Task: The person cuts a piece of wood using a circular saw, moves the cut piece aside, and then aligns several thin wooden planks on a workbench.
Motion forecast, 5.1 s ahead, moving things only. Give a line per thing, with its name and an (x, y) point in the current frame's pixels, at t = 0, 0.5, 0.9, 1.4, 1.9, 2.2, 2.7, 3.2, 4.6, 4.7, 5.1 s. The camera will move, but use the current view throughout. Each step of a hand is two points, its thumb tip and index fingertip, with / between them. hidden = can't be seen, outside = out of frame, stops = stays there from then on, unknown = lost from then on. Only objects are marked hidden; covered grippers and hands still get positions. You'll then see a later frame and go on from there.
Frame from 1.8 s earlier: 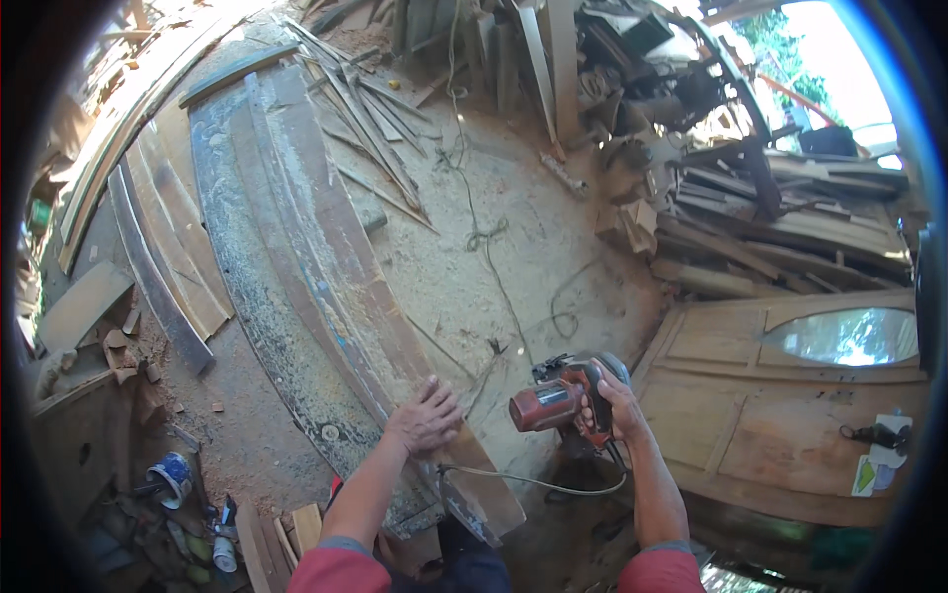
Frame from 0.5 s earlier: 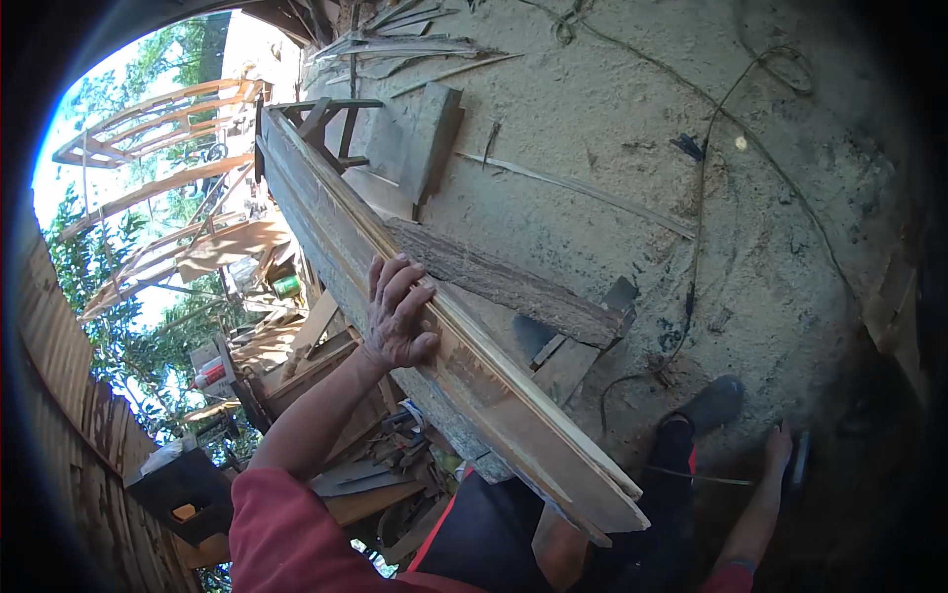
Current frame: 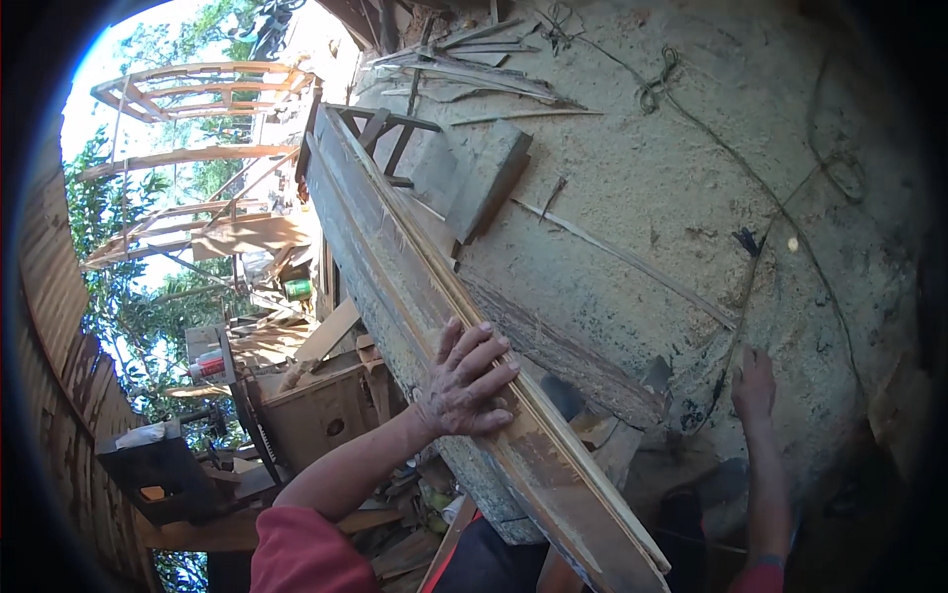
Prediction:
thin wooden offcut strip: (622, 259) (597, 246) (592, 273) hidden hidden hidden hidden hidden hidden hidden hidden
pale plank with bark edge: (474, 314) (474, 314) (474, 314) (478, 296) (483, 276) (404, 592) hidden (501, 326) (460, 286) (464, 290) (452, 311)
weathered brown plank with blue paint: (430, 319) (430, 319) (430, 319) (430, 319) (372, 281) (338, 319) (338, 319) (338, 319) (307, 346) (318, 349) (341, 363)
left hand: (515, 415)/(517, 365) (527, 424)/(531, 379) (528, 420)/(532, 377) (537, 413)/(539, 377) (471, 433)/(467, 405) (459, 472)/(424, 381) unknown
right hand: (741, 373)/(751, 346) (697, 305)/(697, 291) (706, 386)/(709, 371) (516, 276)/(542, 243) (654, 463)/(692, 444) unknown

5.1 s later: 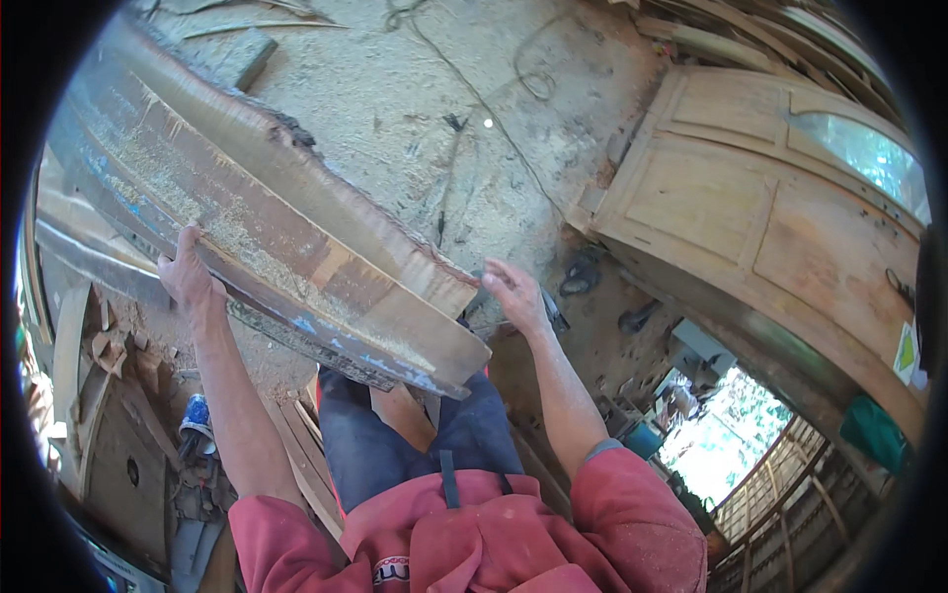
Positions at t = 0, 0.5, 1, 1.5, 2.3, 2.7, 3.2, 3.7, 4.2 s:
pale plank with bark edge: (289, 170) (318, 132) (326, 136) (328, 138) (332, 140) (330, 143) (333, 140) (341, 140) (330, 146)
weathered brown plank with blue paint: (237, 222) (295, 166) (311, 157) (310, 153) (316, 145) (316, 148) (320, 144) (334, 143) (386, 163)
left hand: (193, 225)/(184, 224) (261, 180)/(234, 187) (270, 180)/(248, 186) (271, 179)/(249, 186) (284, 193)/(260, 198) (279, 194)/(257, 197) (280, 192)/(261, 195) (284, 187)/(261, 193) (269, 187)/(250, 200)
right hand: (484, 281)/(489, 257) (490, 303)/(492, 295) (495, 289)/(495, 285) (490, 291)/(488, 264) (513, 303)/(510, 286) (503, 312)/(501, 294) (510, 304)/(509, 292) stops

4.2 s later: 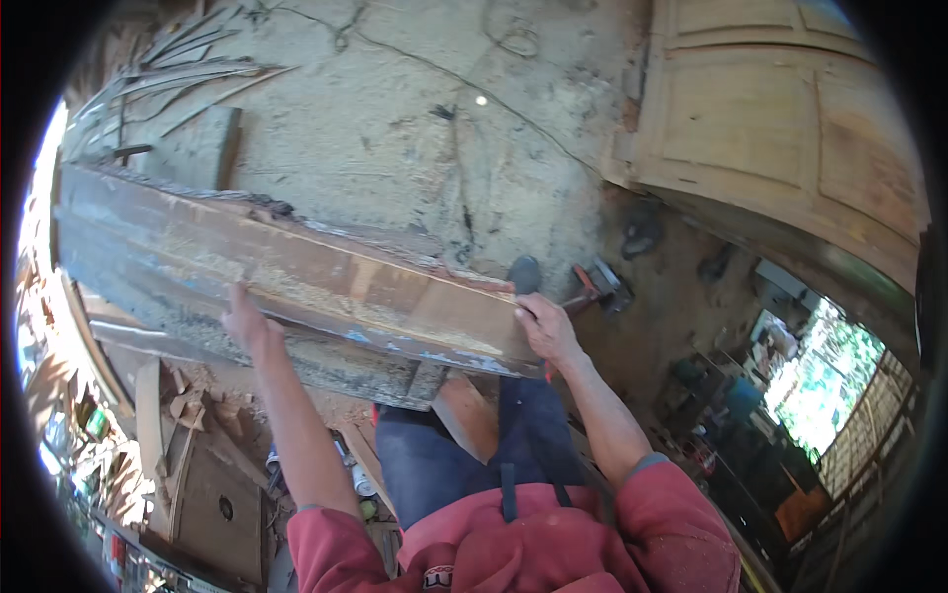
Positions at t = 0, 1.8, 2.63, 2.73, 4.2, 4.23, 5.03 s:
pale plank with bark edge: (281, 216) (285, 219) (288, 208) (282, 211) (278, 224) (280, 222) (290, 195)
weathered brown plank with blue paint: (274, 267) (287, 267) (255, 258) (249, 263) (260, 265) (262, 262) (301, 283)
left hand: (241, 279)/(238, 288) (273, 254)/(217, 228) (294, 260)/(224, 229) (295, 258)/(226, 227) (264, 264)/(200, 223) (264, 264)/(200, 222) (235, 272)/(189, 229)
right hand: (522, 313)/(520, 303) (519, 316)/(514, 304) (527, 317)/(524, 300) (525, 309)/(525, 285) (485, 320)/(483, 300) (485, 319)/(483, 300) (492, 279)/(478, 280)

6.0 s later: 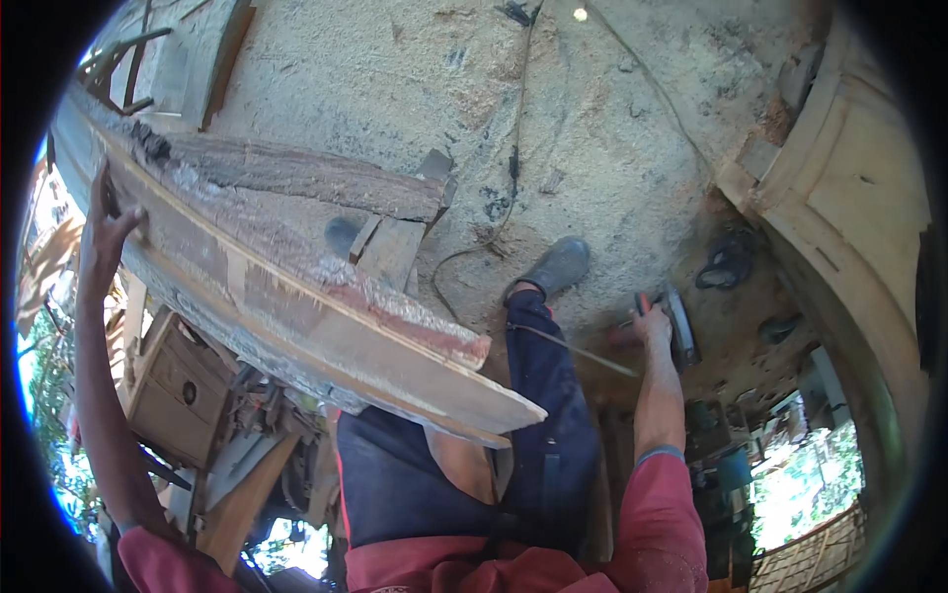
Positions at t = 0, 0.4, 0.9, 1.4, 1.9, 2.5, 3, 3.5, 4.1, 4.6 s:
red circular saw: (664, 325) (660, 433) (554, 531) (486, 505) (463, 481) (450, 473) (453, 465) (421, 478) (411, 466) (360, 492)
left hand: (137, 213)/(109, 162) (170, 187)/(123, 140) (184, 165)/(133, 124) (186, 164)/(128, 128) (188, 168)/(131, 132) (185, 182)/(125, 142) (191, 169)/(131, 131) unknown
right hand: (635, 313)/(653, 308) (659, 475)/(673, 441) (561, 563)/(585, 551) (506, 540)/(546, 507) (497, 525)/(528, 485) (495, 519)/(522, 480) (508, 510)/(539, 457) (505, 504)/(509, 466) (500, 481)/(507, 441) (467, 495)/(468, 450)

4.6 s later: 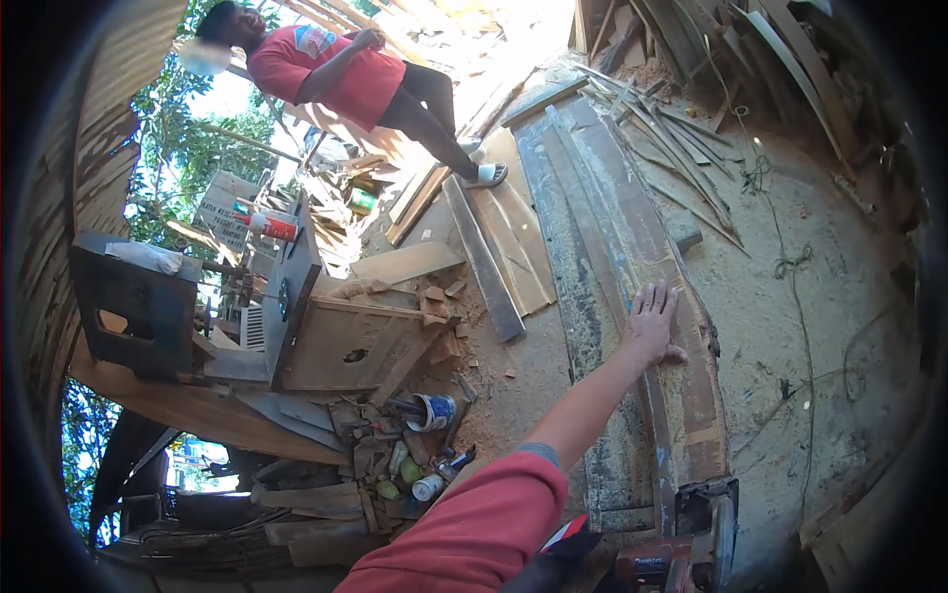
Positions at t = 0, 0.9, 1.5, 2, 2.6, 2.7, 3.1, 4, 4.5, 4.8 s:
red circular saw: (686, 546) (687, 539) (683, 533) (689, 522) (693, 519) (692, 515) (685, 513) (687, 491) (684, 478) (682, 470)
right hand: outside/(691, 565) (652, 586)/(681, 564) (667, 578)/(671, 561) (639, 583)/(679, 557) (645, 574)/(678, 551) (644, 572)/(677, 549) (648, 567)/(688, 538) (653, 547)/(691, 514) (656, 529)/(695, 494) (656, 520)/(695, 486)

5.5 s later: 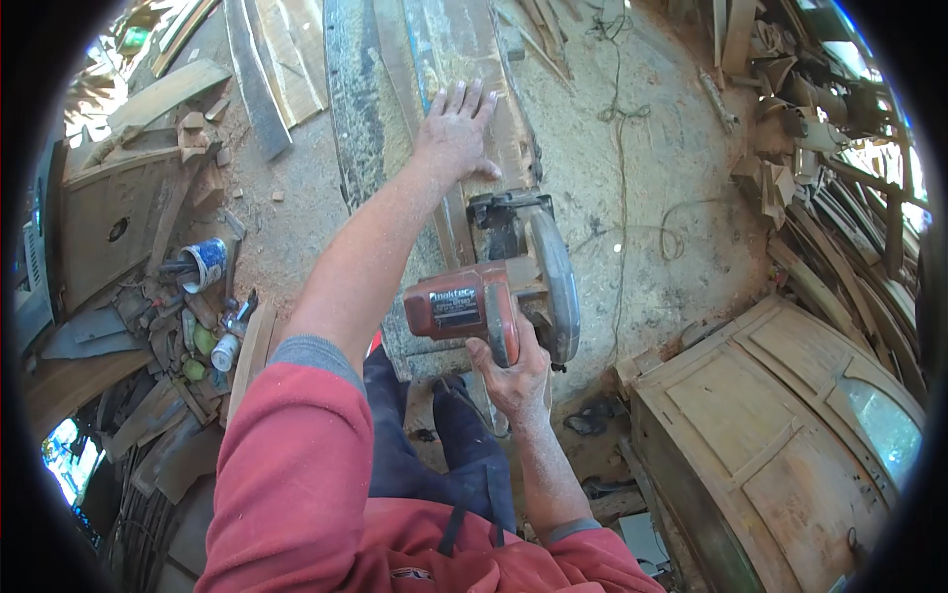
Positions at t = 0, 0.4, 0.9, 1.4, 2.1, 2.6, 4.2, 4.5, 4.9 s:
red circular saw: (496, 288) (498, 282) (503, 283) (495, 262) (486, 225) (481, 199) (471, 134) (467, 123) (466, 109)
left hand: (497, 172)/(491, 92) (494, 165)/(491, 98) (472, 137)/(473, 55) unknown
right hand: (474, 341)/(508, 300) (473, 340)/(506, 302) (470, 340)/(504, 300) (472, 323)/(503, 282) (463, 278)/(498, 240) (460, 249)/(492, 212) (452, 169)/(482, 136) (452, 156)/(477, 127) (448, 139)/(473, 109)

